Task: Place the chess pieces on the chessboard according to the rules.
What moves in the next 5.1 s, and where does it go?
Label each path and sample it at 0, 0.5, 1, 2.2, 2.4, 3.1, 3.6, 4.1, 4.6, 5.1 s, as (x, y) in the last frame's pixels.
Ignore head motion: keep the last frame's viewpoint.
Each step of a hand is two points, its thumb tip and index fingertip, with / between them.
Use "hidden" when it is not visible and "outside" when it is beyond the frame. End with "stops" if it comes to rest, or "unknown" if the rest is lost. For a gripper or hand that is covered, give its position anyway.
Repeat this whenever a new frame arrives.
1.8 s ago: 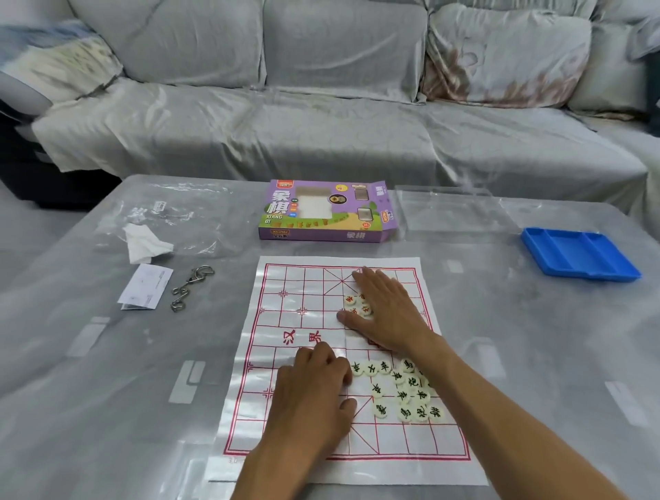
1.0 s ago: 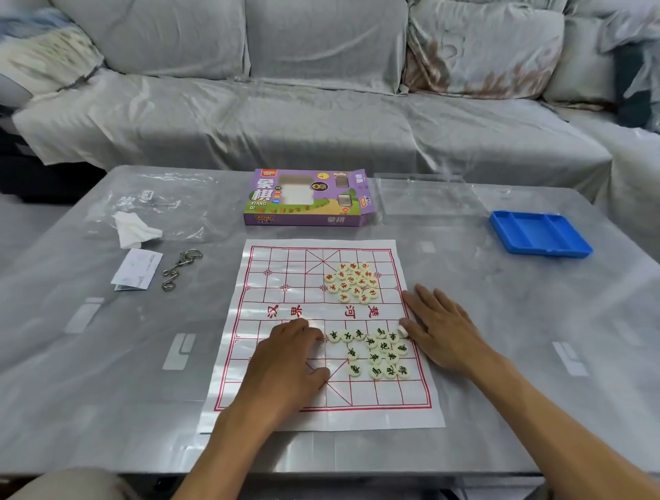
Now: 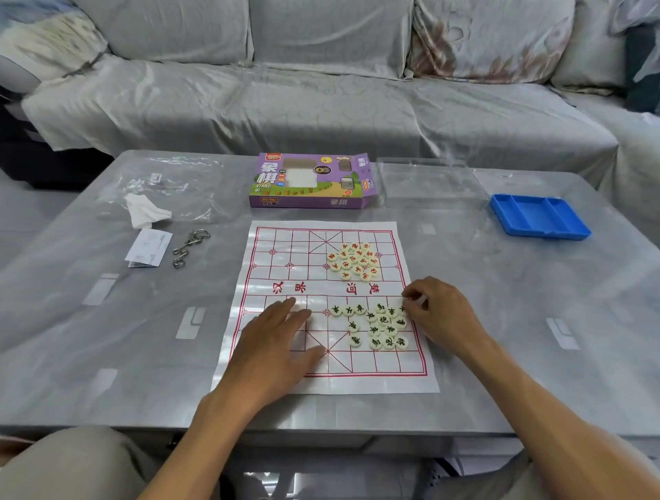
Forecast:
left hand: (324, 343)/(311, 303) (319, 361)/(302, 312) (330, 370)/(313, 320) (311, 371)/(316, 337) (309, 370)/(316, 338) (312, 360)/(313, 326) (306, 360)/(301, 312) stops
right hand: (403, 296)/(402, 293) (411, 326)/(411, 299) (432, 356)/(438, 319) (398, 359)/(396, 348) (389, 358)/(387, 344) (425, 317)/(413, 300) (412, 332)/(415, 320) (406, 312)/(408, 304) (383, 329)/(384, 317) (383, 332)/(380, 321)

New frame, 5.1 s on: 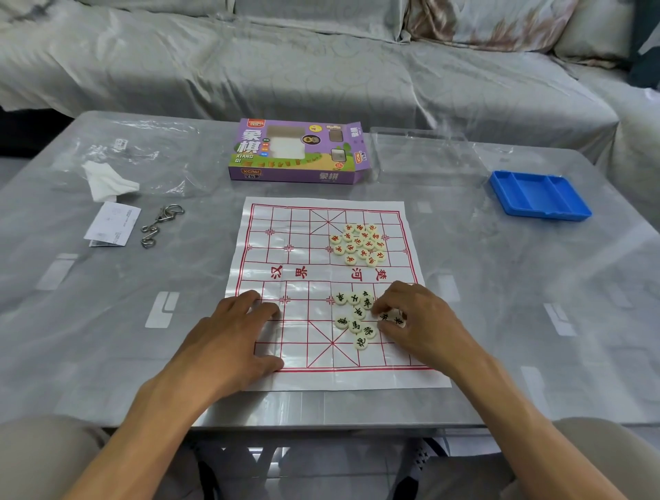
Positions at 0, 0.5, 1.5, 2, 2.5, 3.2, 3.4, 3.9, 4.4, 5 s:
round cream chess piece, black soldier: hidden hidden (383, 319) (249, 294) (238, 297) stops
round cream chess piece, black soldier: hidden hidden hidden hidden hidden (368, 302) (370, 302) (284, 299) stops
round cream chess piece, black soldier: (341, 299) (341, 299) (341, 299) (341, 299) (341, 299) (341, 299) (341, 299) hidden hidden (344, 317)
left hand: (288, 352)/(287, 299) (285, 350)/(285, 297) (271, 340)/(262, 288) (246, 346)/(230, 300) (245, 345)/(228, 297) (293, 371)/(297, 354) (293, 370)/(297, 352) (295, 362)/(299, 343) stops
right hand: (375, 319)/(372, 307) (374, 321)/(371, 311) (376, 322)/(371, 308) (240, 300)/(241, 281) (233, 307)/(238, 277) (368, 307)/(362, 289) (368, 310)/(368, 297) (282, 305)/(283, 300) (323, 303)/(324, 286) (342, 327)/(348, 299)

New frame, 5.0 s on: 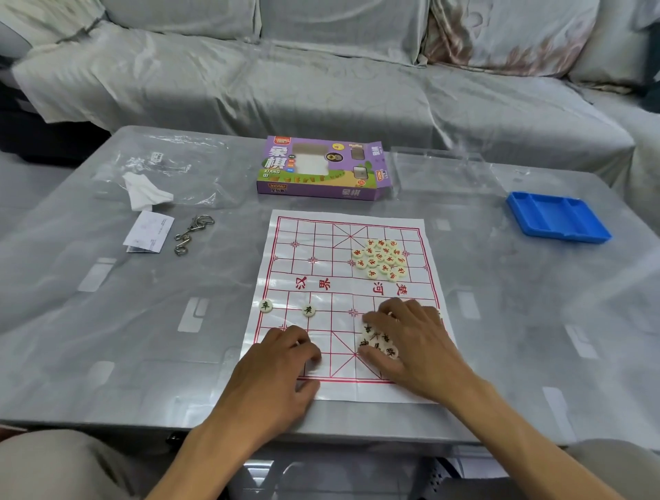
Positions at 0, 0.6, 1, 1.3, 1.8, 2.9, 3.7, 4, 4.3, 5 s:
round cream chess piece, black soldier: hidden hidden hidden (390, 323) (356, 314) stops
right hand: (367, 339)/(371, 312) (411, 322)/(405, 320) (390, 332)/(378, 321) (388, 326)/(384, 317) (349, 313)/(349, 310) (399, 336)/(380, 320) (395, 323)/(390, 319) (398, 335)/(389, 326) (394, 356)/(379, 348) (385, 347)/(385, 344)

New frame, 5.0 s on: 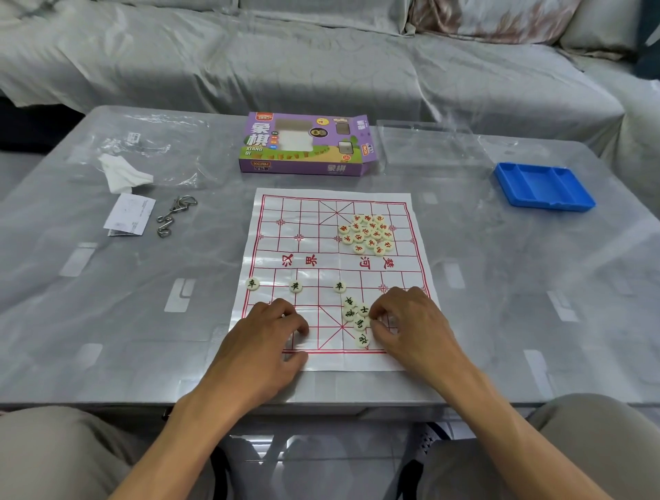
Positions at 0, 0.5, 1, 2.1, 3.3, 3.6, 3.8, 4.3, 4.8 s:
round cream chess piece, black soldier: hidden (379, 318) (390, 279) hidden hidden hidden hidden (383, 286) (383, 286)
round cream chess piece, black soldier: (349, 302) (349, 302) (349, 302) (348, 296) (361, 292) (365, 294) (364, 295) (425, 282) (426, 282)
right hand: (372, 319)/(372, 316) (370, 320)/(372, 299) (384, 286)/(381, 264) (365, 304)/(351, 299) (354, 293)/(357, 280) (355, 293)/(359, 280) (354, 294)/(358, 281) (419, 288)/(415, 268) (417, 283)/(414, 269)

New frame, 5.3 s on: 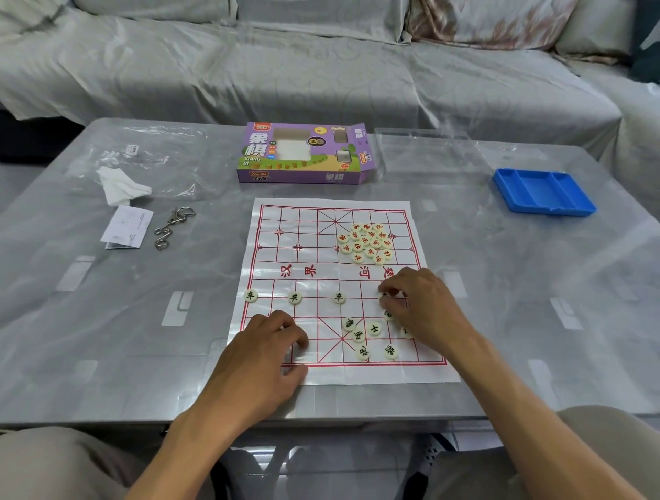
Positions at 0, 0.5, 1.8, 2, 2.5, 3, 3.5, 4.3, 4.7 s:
round cream chess piece, black cannon: (389, 314) (389, 314) (382, 320) (380, 321) (383, 319) (290, 324) (269, 316) stops
left hand: (312, 357)/(313, 337) (312, 356)/(314, 334) (312, 356)/(314, 333) (313, 355)/(315, 332) (303, 351)/(309, 333) (253, 339)/(241, 311) (253, 340)/(240, 309) (332, 364)/(334, 352) (334, 368)/(337, 353)
right hand: (383, 293)/(377, 285) (395, 322)/(398, 310) (371, 315)/(379, 314) (370, 320)/(372, 307) (373, 317)/(379, 306) (287, 331)/(282, 315) (264, 318)/(262, 302) (434, 327)/(421, 317) (420, 328)/(409, 318)

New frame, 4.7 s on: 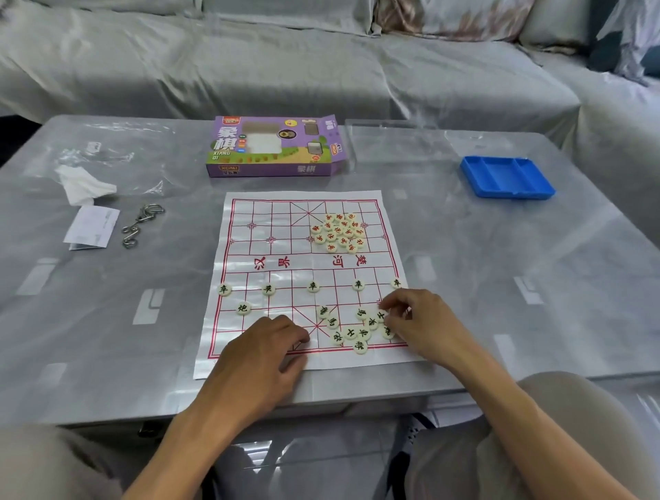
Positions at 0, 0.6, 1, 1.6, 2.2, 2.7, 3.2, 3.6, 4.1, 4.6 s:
round cream chess piece, black cannon: (337, 337) (337, 337) (337, 337) (337, 337) (329, 338) (326, 339) (388, 292) (381, 302) (385, 298) (380, 303)
left hand: (308, 354)/(311, 340) (305, 353)/(312, 337) (308, 352)/(313, 337) (310, 350)/(315, 335) (308, 351)/(314, 340) (307, 350)/(313, 339) (310, 350)/(315, 340) (309, 350)/(315, 337) (308, 349)/(314, 339) (279, 346)/(283, 337)
right hand: (391, 311)/(381, 302) (386, 336)/(390, 322) (377, 334)/(374, 316) (332, 339)/(335, 324) (326, 340)/(324, 320) (316, 345)/(328, 329) (387, 292)/(389, 282) (380, 302)/(380, 290) (380, 296)/(383, 283) (385, 335)/(382, 327)

